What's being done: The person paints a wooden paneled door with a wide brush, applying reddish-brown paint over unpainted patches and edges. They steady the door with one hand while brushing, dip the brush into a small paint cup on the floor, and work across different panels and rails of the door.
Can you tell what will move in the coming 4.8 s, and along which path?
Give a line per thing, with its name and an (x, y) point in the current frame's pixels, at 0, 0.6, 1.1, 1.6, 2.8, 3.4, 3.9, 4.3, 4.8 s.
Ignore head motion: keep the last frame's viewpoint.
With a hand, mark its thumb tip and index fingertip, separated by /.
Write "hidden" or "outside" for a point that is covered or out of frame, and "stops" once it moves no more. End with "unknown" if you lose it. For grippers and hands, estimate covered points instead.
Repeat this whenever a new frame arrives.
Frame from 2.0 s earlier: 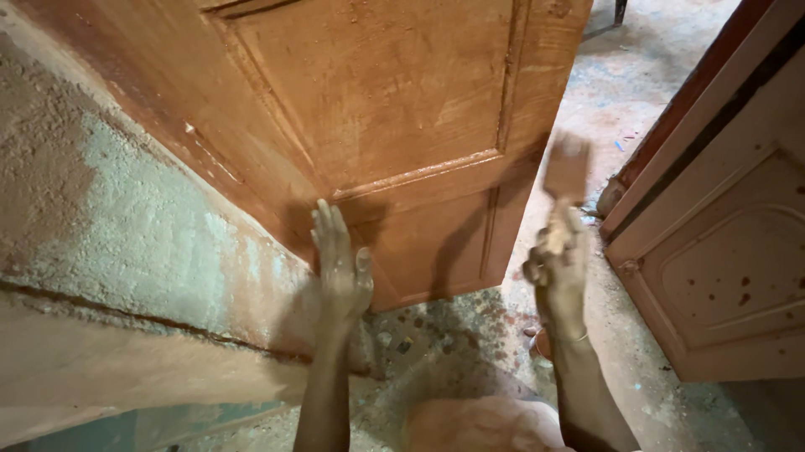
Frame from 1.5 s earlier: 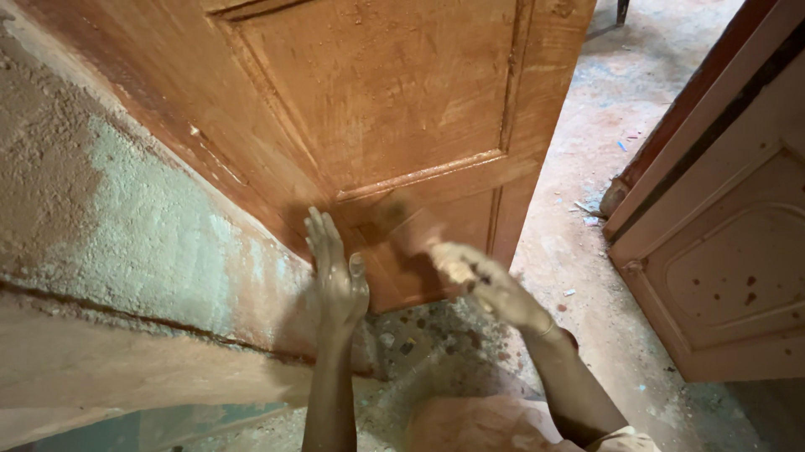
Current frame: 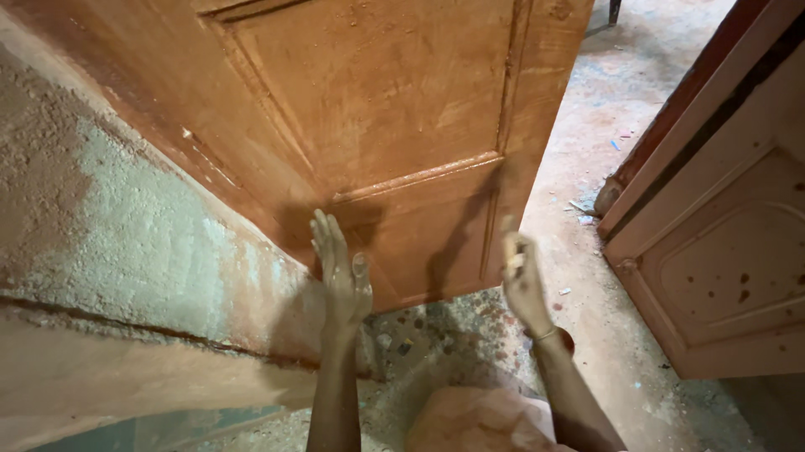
wide paintbrush with wooden handle: (509, 229) (454, 249) (486, 238) (526, 232) (540, 219) (334, 220) (345, 313) (321, 153) (375, 314)
left hand: (362, 254)/(329, 215) (369, 252)/(339, 213) (360, 255)/(331, 217) (358, 259)/(328, 222) (330, 270)/(295, 236) unknown
right hand: (506, 261)/(506, 233) (460, 279)/(463, 243) (484, 258)/(491, 230) (518, 252)/(526, 234) (523, 246)/(542, 220) (367, 261)/(360, 237) (348, 326)/(317, 290) (354, 220)/(338, 168) (378, 332)/(356, 299)

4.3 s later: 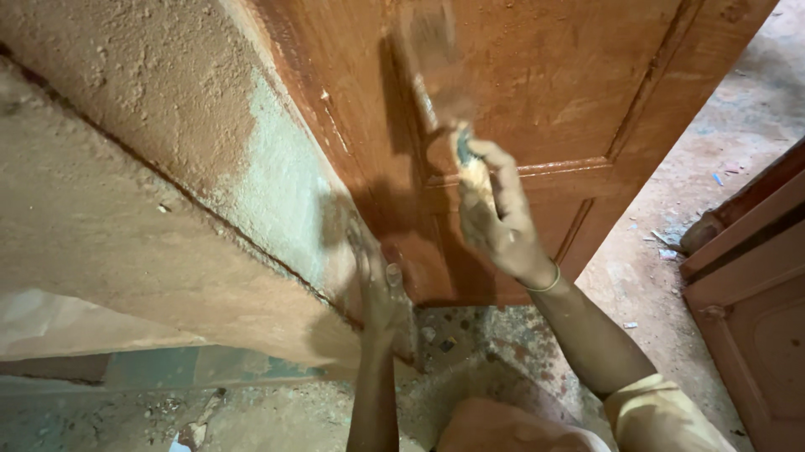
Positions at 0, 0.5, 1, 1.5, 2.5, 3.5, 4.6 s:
wide paintbrush with wooden handle: (453, 128) (445, 300) (534, 173) (513, 281) (563, 238) (632, 239) (580, 238)
right hand: (469, 198)/(466, 145) (445, 318)/(429, 281) (543, 226)/(546, 184) (507, 303)/(515, 271) (577, 258)/(567, 240) (619, 265)/(631, 245) (567, 271)/(577, 242)

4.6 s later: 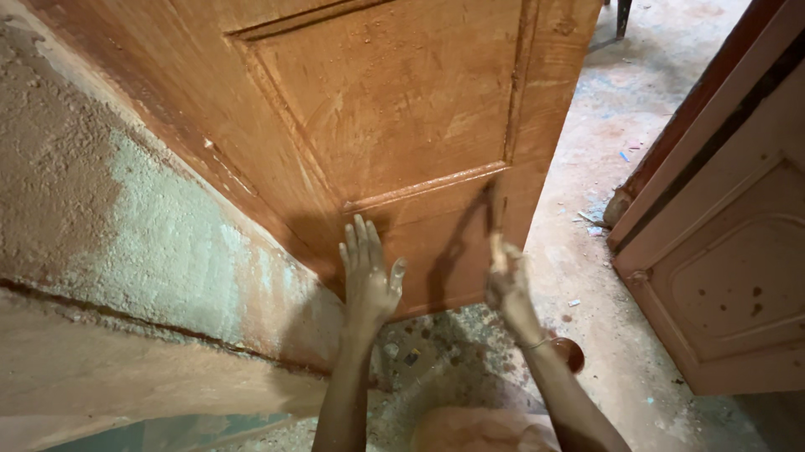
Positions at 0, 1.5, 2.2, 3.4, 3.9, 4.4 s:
wide paintbrush with wooden handle: (494, 239) (467, 282) (467, 252) (462, 254) (479, 228) (473, 200)
left hand: (404, 258)/(367, 223) (407, 262)/(371, 227) (434, 263)/(399, 224) (405, 238)/(362, 196) (401, 217)/(355, 173) (379, 200)/(329, 151)
right hand: (488, 272)/(493, 243) (457, 299)/(458, 270) (465, 280)/(468, 246) (468, 293)/(464, 259) (470, 252)/(474, 232) (462, 229)/(452, 200)

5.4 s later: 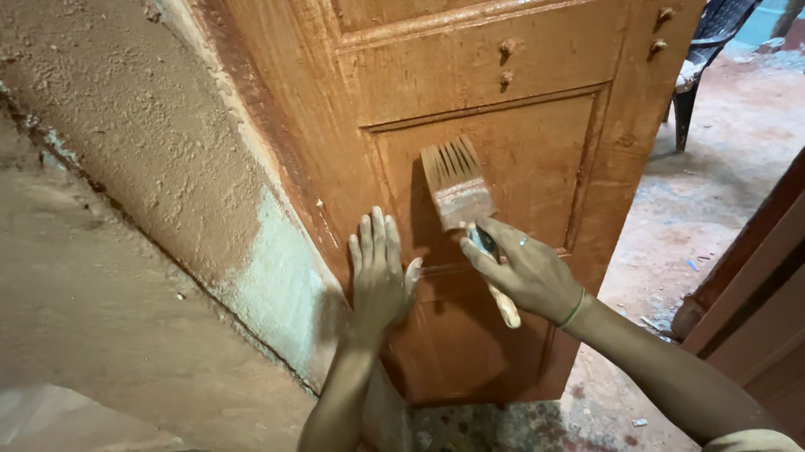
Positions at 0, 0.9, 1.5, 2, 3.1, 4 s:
wide paintbrush with wooden handle: (473, 226) (444, 300) (451, 288) (483, 314) (554, 308) (634, 279)
left hand: (420, 260)/(387, 218) (375, 256)/(350, 222) (378, 257)/(351, 223) (413, 258)/(390, 216) (466, 251)/(446, 203) (446, 259)/(426, 221)
right hand: (488, 259)/(466, 244) (464, 318)/(429, 300) (461, 305)/(447, 297) (491, 336)/(471, 322) (573, 332)/(547, 324) (625, 295)/(635, 285)

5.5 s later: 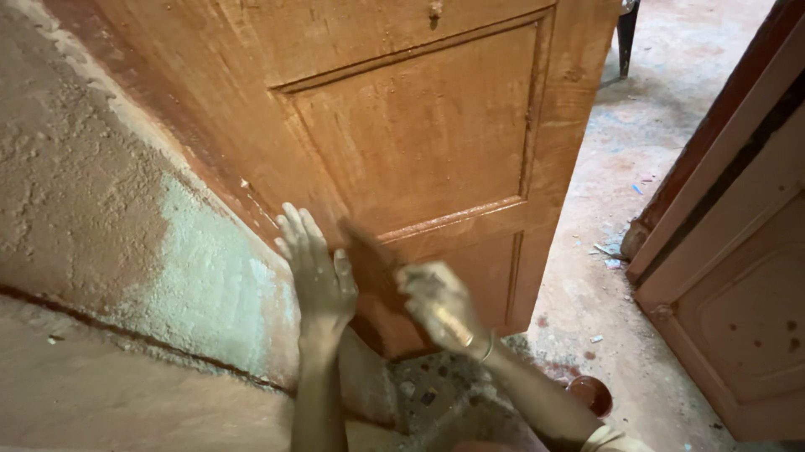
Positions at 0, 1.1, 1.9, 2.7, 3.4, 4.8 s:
wide paintbrush with wooden handle: (400, 274) (406, 238) (379, 262) (437, 201) (579, 139) (395, 243)
left hand: (339, 248)/(304, 211) (336, 253)/(300, 216) (331, 250)/(294, 210) (344, 218)/(318, 177) (344, 215)/(318, 176) (330, 215)/(302, 175)
right hand: (424, 290)/(416, 276) (427, 255)/(417, 238) (380, 291)/(378, 269) (422, 219)/(431, 206) (558, 142)/(562, 133) (389, 257)/(391, 253)

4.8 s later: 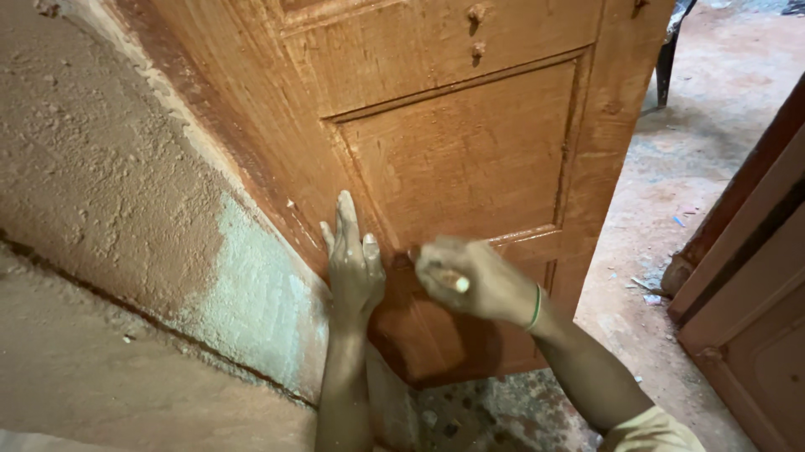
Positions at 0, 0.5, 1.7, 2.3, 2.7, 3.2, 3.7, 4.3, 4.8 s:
wide paintbrush with wooden handle: (430, 266) (416, 232) (408, 204) (426, 253) (425, 286) (407, 241) (433, 330) (563, 287) (603, 294)
left hand: (368, 236)/(344, 197) (368, 234)/(344, 198) (362, 235)/(345, 198) (364, 235)/(345, 198) (364, 237)/(343, 198) (359, 241)/(335, 202) (370, 291)/(348, 259) (417, 296)/(396, 265) (402, 308)/(379, 279)
right hand: (424, 280)/(426, 275) (418, 245)/(423, 235) (403, 235)/(414, 213) (430, 272)/(433, 266) (429, 304)/(433, 289) (415, 268)/(418, 249) (441, 338)/(433, 327) (555, 303)/(565, 288) (597, 300)/(595, 294)

